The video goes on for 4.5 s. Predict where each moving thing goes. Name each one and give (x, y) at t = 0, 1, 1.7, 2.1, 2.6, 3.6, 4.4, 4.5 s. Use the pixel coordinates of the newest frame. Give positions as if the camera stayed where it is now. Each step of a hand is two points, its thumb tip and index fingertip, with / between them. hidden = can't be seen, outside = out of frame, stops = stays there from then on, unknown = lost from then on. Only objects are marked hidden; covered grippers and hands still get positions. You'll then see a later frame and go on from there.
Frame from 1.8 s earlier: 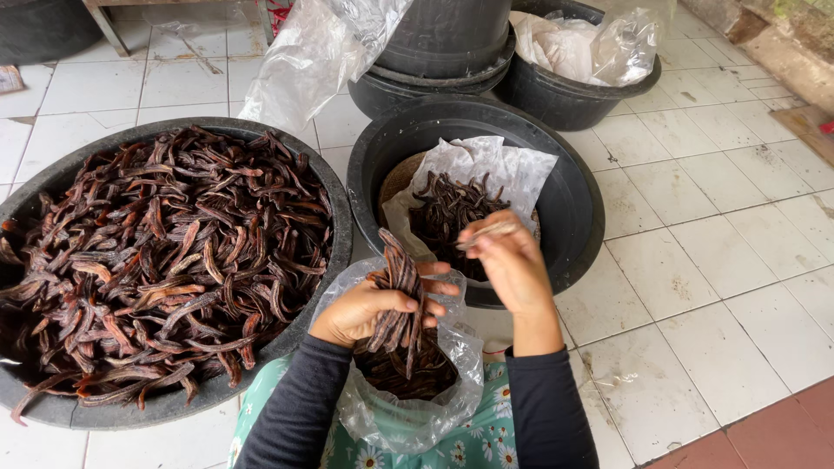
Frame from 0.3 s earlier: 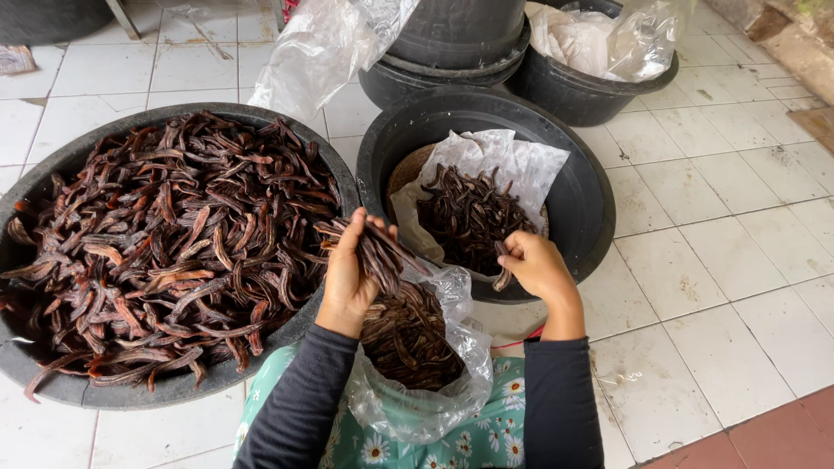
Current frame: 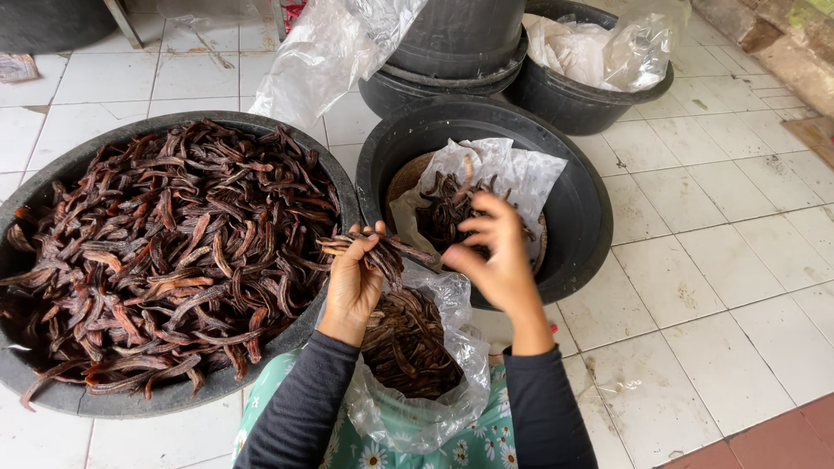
bunch of dried brown strips: (375, 253) (382, 264) (398, 268) (389, 265) (387, 262) (388, 252) stops
dried brown strip: hidden hidden (436, 248) (469, 237) hidden hidden hidden hidden
dried brown strip: hidden hidden hidden hidden hidden (408, 238) (455, 209) hidden
left hand: (371, 238)/(357, 225) (387, 249)/(375, 224) (411, 280)/(405, 226) (399, 255)/(398, 227) (397, 253)/(398, 225) (396, 244)/(387, 226) (388, 241)/(390, 220) (395, 251)/(392, 216)
right hand: (455, 248)/(481, 204) (508, 219)/(540, 185) (452, 254)/(453, 243) (498, 236)/(497, 229) (469, 210)/(471, 195) (504, 209)/(505, 204) (466, 226)/(465, 212) (479, 211)/(498, 179)

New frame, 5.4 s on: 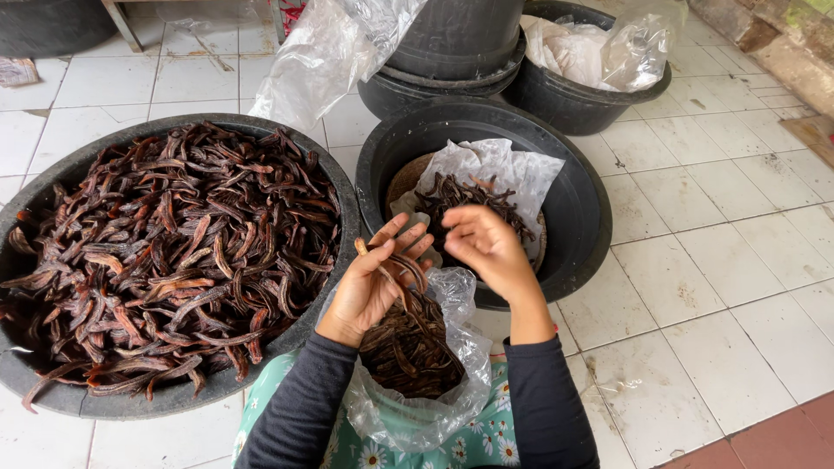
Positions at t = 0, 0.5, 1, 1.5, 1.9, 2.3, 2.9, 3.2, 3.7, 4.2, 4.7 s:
left hand: (387, 240)/(406, 216) (401, 258)/(399, 218) (405, 258)/(399, 215) (416, 348)/(429, 332) (414, 337)/(436, 307) (411, 355)/(426, 322) (430, 356)/(433, 333) (431, 358)/(437, 331) (440, 341)/(447, 328) (422, 310)/(421, 303) (418, 283)/(420, 260)
right hand: (447, 244)/(447, 213) (468, 215)/(481, 192) (413, 287)/(404, 270) (492, 225)/(508, 198) (492, 231)/(504, 212) (488, 238)/(495, 220) (484, 240)/(489, 223) (449, 303)/(442, 289) (426, 336)/(422, 314) (458, 311)/(461, 294) (425, 291)/(423, 272)

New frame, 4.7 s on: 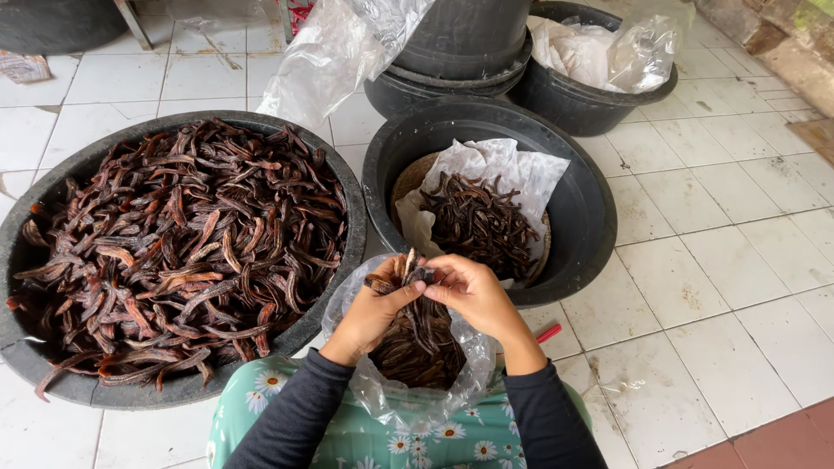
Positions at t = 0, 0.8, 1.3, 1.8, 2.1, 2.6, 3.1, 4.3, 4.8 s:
bunch of dried brown strips: (407, 284) (401, 276) (401, 262) (381, 260) (399, 262) (396, 275) (387, 262) (389, 262) (386, 282)
dried brown strip: hidden hidden hidden hidden hidden (425, 270) (491, 217) hidden hidden
dried orange-brown strip: hidden hidden hidden hidden hidden hidden (409, 258) (413, 262) (471, 216)
left hand: (418, 282)/(421, 260) (413, 264)/(408, 254) (402, 243)/(396, 240) (379, 247)/(392, 229) (409, 262)/(411, 241) (413, 263)/(414, 260) (392, 246)/(395, 239) (396, 251)/(399, 245) (374, 247)/(404, 241)
right hand: (426, 291)/(424, 272) (523, 255)/(526, 249) (432, 285)/(439, 250) (511, 270)/(513, 262) (518, 224)/(531, 209) (440, 255)/(439, 244) (529, 219)/(534, 204) (478, 223)/(485, 212) (484, 235)/(488, 228)

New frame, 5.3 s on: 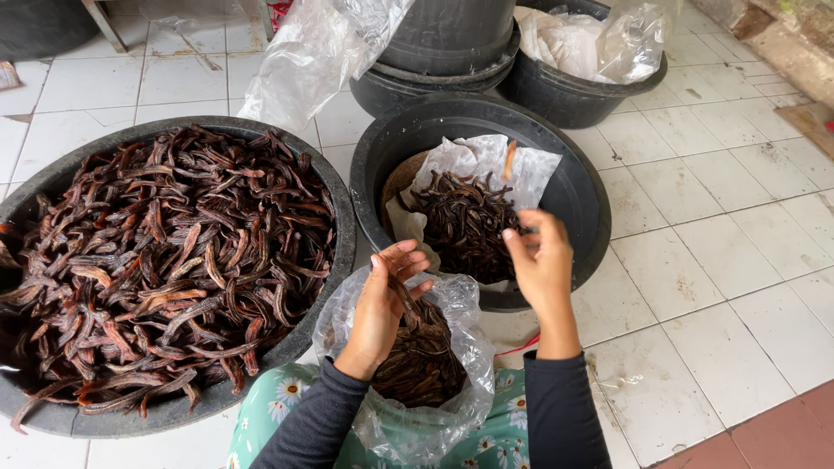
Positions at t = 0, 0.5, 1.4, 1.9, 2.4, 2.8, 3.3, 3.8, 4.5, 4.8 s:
bunch of dried brown strips: hidden hidden hidden hidden hidden hidden hidden (414, 314) (397, 308) (403, 310)
dried brown strip: hidden hidden hidden hidden hidden hidden hidden hidden (507, 268) (527, 205)
left hand: (374, 256)/(414, 245) (425, 284)/(421, 244) (378, 314)/(376, 292) (391, 322)/(390, 306) (386, 323)/(393, 307) (388, 327)/(387, 313) (382, 320)/(387, 309) (431, 330)/(421, 306) (411, 306)/(404, 293) (416, 303)/(410, 287)
right hand: (509, 231)/(523, 214) (492, 251)/(497, 238) (529, 247)/(536, 232) (531, 253)/(537, 236) (499, 271)/(497, 257) (425, 354)/(417, 344) (453, 361)/(432, 294) (427, 318)/(422, 307) (545, 251)/(548, 242) (534, 242)/(552, 208)

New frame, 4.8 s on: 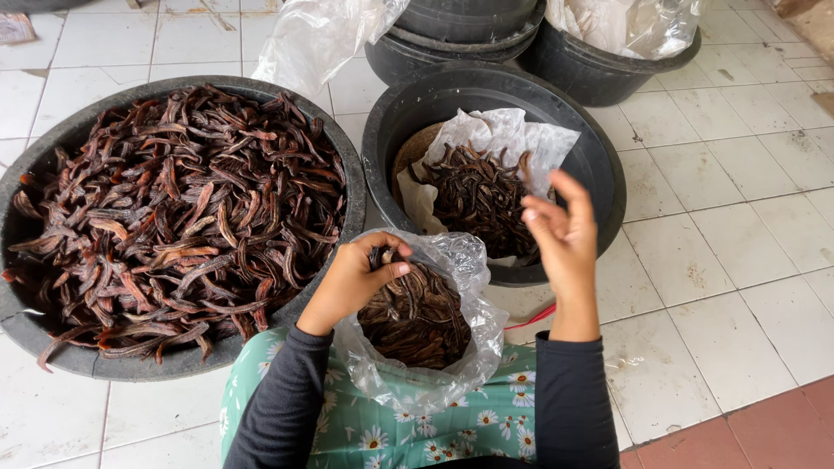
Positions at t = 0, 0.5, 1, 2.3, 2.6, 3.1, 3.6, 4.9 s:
bunch of dried brown strips: (395, 274) (406, 272) (395, 269) (392, 254) (394, 257) (390, 256) (388, 249) (401, 251)
dried brown strip: hidden hidden hidden hidden hidden (451, 217) (518, 291) hidden
left hand: (408, 267)/(404, 251) (410, 262)/(406, 233) (412, 266)/(411, 236) (389, 233)/(386, 207) (392, 234)/(389, 207) (390, 235)/(389, 207) (381, 224)/(380, 201) (403, 239)/(400, 213)
right hand: (530, 211)/(551, 176) (439, 276)/(436, 260) (569, 203)/(574, 205) (423, 274)/(430, 240) (423, 286)/(424, 252) (497, 223)/(497, 213) (531, 266)/(524, 263) (516, 267)/(519, 262)

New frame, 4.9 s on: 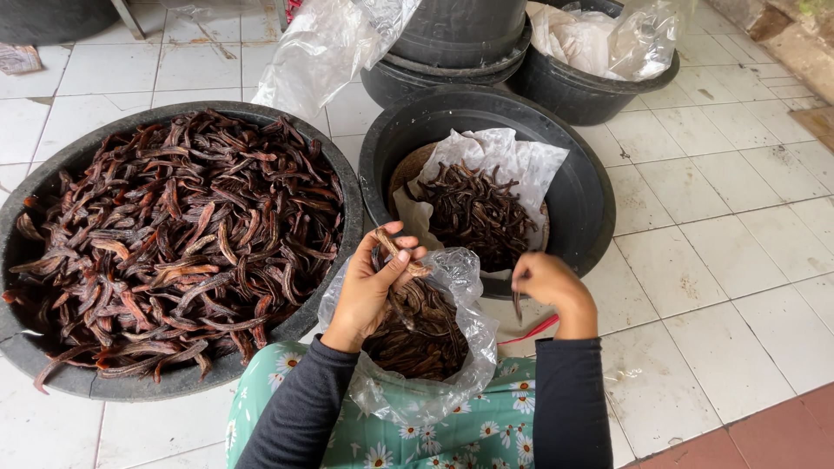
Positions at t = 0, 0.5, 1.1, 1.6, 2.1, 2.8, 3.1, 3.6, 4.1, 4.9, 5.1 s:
bunch of dried brown strips: hidden hidden hidden hidden hidden hidden hidden hidden hidden (389, 242) (364, 233)
dried orange-brown strip: hidden hidden (481, 213) (523, 189) hidden hidden hidden hidden hidden hidden hidden
dried brown strip: hidden hidden hidden hidden hidden hidden hidden hidden hidden (422, 263) (439, 266)
left hand: (401, 253)/(398, 227) (406, 256)/(398, 232) (386, 245)/(396, 226) (381, 243)/(397, 231) (378, 251)/(397, 231) (426, 347)/(413, 302) (441, 337)/(428, 310) (429, 329)/(430, 324) (417, 328)/(424, 310) (395, 248)/(405, 237) (375, 233)/(386, 228)
right hand: (512, 278)/(515, 273) (462, 258)/(469, 230) (502, 228)/(505, 223) (528, 217)/(556, 196) (417, 293)/(417, 278) (540, 231)/(568, 214) (536, 221)/(562, 202) (529, 221)/(546, 207) (508, 226)/(512, 213) (440, 270)/(442, 258) (458, 271)/(461, 259)

